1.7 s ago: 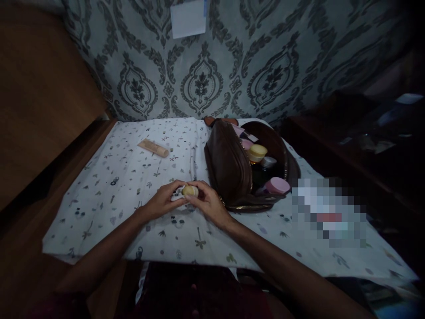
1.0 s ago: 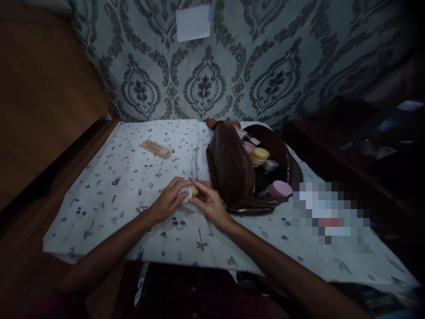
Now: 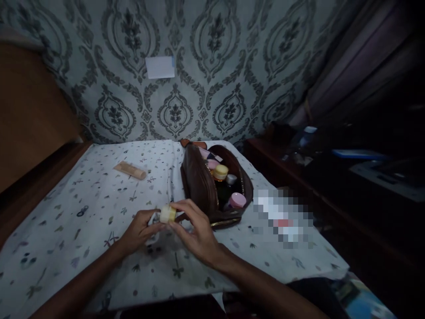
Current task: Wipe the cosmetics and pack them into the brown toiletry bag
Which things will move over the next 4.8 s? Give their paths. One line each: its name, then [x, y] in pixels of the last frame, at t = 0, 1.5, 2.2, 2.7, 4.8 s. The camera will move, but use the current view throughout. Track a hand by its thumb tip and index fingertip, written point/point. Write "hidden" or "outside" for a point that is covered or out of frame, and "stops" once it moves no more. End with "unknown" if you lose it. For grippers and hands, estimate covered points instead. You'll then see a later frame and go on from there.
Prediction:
small clear jar with yellow lid: [167, 214] hidden hidden hidden [218, 202]
crumpled white wipe: [156, 218] hidden hidden hidden [177, 187]
left hand: [166, 220]/[163, 226] [208, 198]/[220, 188] [208, 199]/[221, 188] [208, 198]/[219, 188] [179, 185]/[183, 172]
right hand: [172, 223]/[168, 208] [223, 201]/[225, 202] [221, 194]/[222, 198] [221, 192]/[219, 194] [271, 183]/[256, 190]

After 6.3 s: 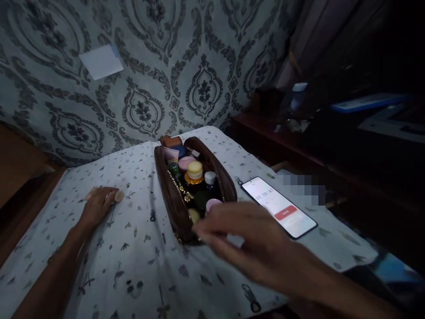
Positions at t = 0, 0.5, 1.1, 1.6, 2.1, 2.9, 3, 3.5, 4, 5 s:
pink tube with pink cap: [213, 205] [213, 205] [213, 205] [213, 205] [213, 205] [219, 195] [218, 185] [186, 178] [175, 182] [175, 182]
beige cosmetic tube: [106, 193] [106, 193] [106, 193] [106, 193] [106, 193] [106, 193] [106, 193] [106, 193] [106, 193] [107, 229]
left hand: [116, 192]/[118, 191] [114, 193]/[118, 192] [114, 194]/[117, 192] [114, 195]/[117, 192] [115, 198]/[120, 198] [120, 198]/[121, 195] [120, 198]/[122, 195] [119, 198]/[122, 196] [119, 199]/[122, 196] [128, 240]/[132, 231]
right hand: [198, 230]/[192, 240] [191, 191]/[184, 201] [197, 196]/[187, 200] [189, 171]/[187, 181] [213, 197]/[211, 196] [219, 184]/[215, 185] [221, 164]/[213, 167] [180, 170]/[184, 177] [189, 169]/[183, 178] [125, 266]/[128, 243]

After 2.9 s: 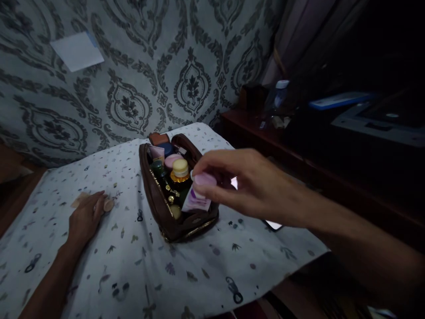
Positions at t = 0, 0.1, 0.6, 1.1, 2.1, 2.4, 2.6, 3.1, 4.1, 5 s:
pink tube with pink cap: [199, 193] [198, 183] [169, 177] [159, 180] stops
beige cosmetic tube: [94, 201] [94, 201] [94, 201] [94, 201] [90, 233] [116, 243] [109, 241] [103, 242] [94, 250] [127, 246]
left hand: [104, 199]/[107, 196] [104, 200]/[107, 196] [103, 199]/[107, 197] [102, 200]/[107, 197] [111, 243]/[117, 233] [108, 236]/[113, 236] [91, 228]/[101, 224] [79, 225]/[87, 225] [74, 258]/[82, 238] [130, 196]/[138, 187]
right hand: [197, 182]/[194, 183] [198, 162]/[191, 165] [161, 169]/[166, 176] [170, 167]/[165, 176] [109, 269]/[113, 245] [115, 263]/[115, 247] [114, 263]/[113, 250] [118, 260]/[111, 243] [114, 263]/[107, 251] [174, 172]/[168, 164]

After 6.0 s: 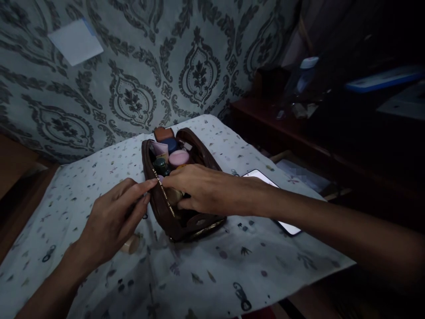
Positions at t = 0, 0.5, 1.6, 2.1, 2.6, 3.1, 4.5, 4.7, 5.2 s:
small cream jar with yellow lid: [174, 196] [181, 204] hidden hidden hidden [178, 213] hidden hidden hidden
beige cosmetic tube: [129, 245] [129, 245] [129, 245] [129, 245] [129, 245] [115, 247] [109, 239] [100, 238] [92, 241]
crumpled white wipe: hidden hidden hidden hidden hidden hidden [69, 234] [100, 237] [120, 234]
left hand: [146, 197]/[160, 181] [143, 199]/[157, 183] [144, 200]/[160, 182] [145, 201]/[160, 181] [139, 206]/[146, 180] [119, 232]/[123, 221] [68, 230]/[79, 221] [97, 241]/[107, 225] [116, 236]/[124, 231]
right hand: [181, 200]/[170, 198] [186, 209]/[186, 210] [178, 215]/[171, 208] [174, 211]/[165, 200] [178, 204]/[171, 200] [139, 301]/[133, 273] [126, 245]/[124, 236] [127, 243]/[125, 236] [127, 243]/[128, 241]

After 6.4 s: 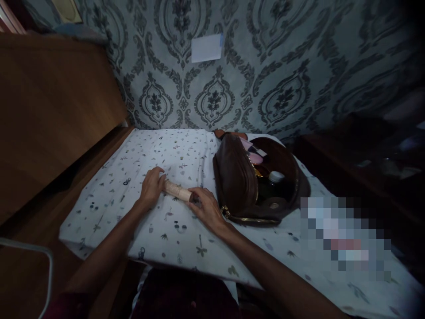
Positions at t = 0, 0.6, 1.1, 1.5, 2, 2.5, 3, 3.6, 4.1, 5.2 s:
beige cosmetic tube: [178, 191] [171, 187] [172, 190] [174, 190] [171, 187] [177, 189] [173, 183] [180, 188] [175, 181] [182, 184]
crumpled white wipe: [161, 176] [185, 191] [153, 181] [154, 183] [190, 197] [158, 181] [187, 194] [190, 193] [192, 192] [167, 174]
left hand: [164, 175]/[166, 173] [181, 196]/[190, 189] [152, 182]/[156, 177] [155, 183]/[158, 177] [183, 206]/[194, 197] [156, 180]/[163, 175] [178, 196]/[189, 188] [165, 175]/[173, 170] [186, 194]/[196, 187] [166, 177]/[172, 168]

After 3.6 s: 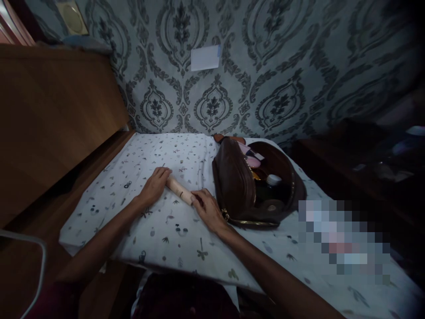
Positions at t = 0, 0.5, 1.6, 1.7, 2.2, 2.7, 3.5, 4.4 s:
crumpled white wipe: [189, 195] [192, 195] [167, 177] [170, 180] [167, 179] [164, 177] hidden hidden
left hand: [165, 178]/[173, 173] [185, 197]/[196, 190] [166, 180]/[172, 171] [169, 183]/[176, 174] [179, 191]/[186, 189] [163, 179]/[167, 174] [179, 193]/[186, 188] [165, 180]/[171, 173]

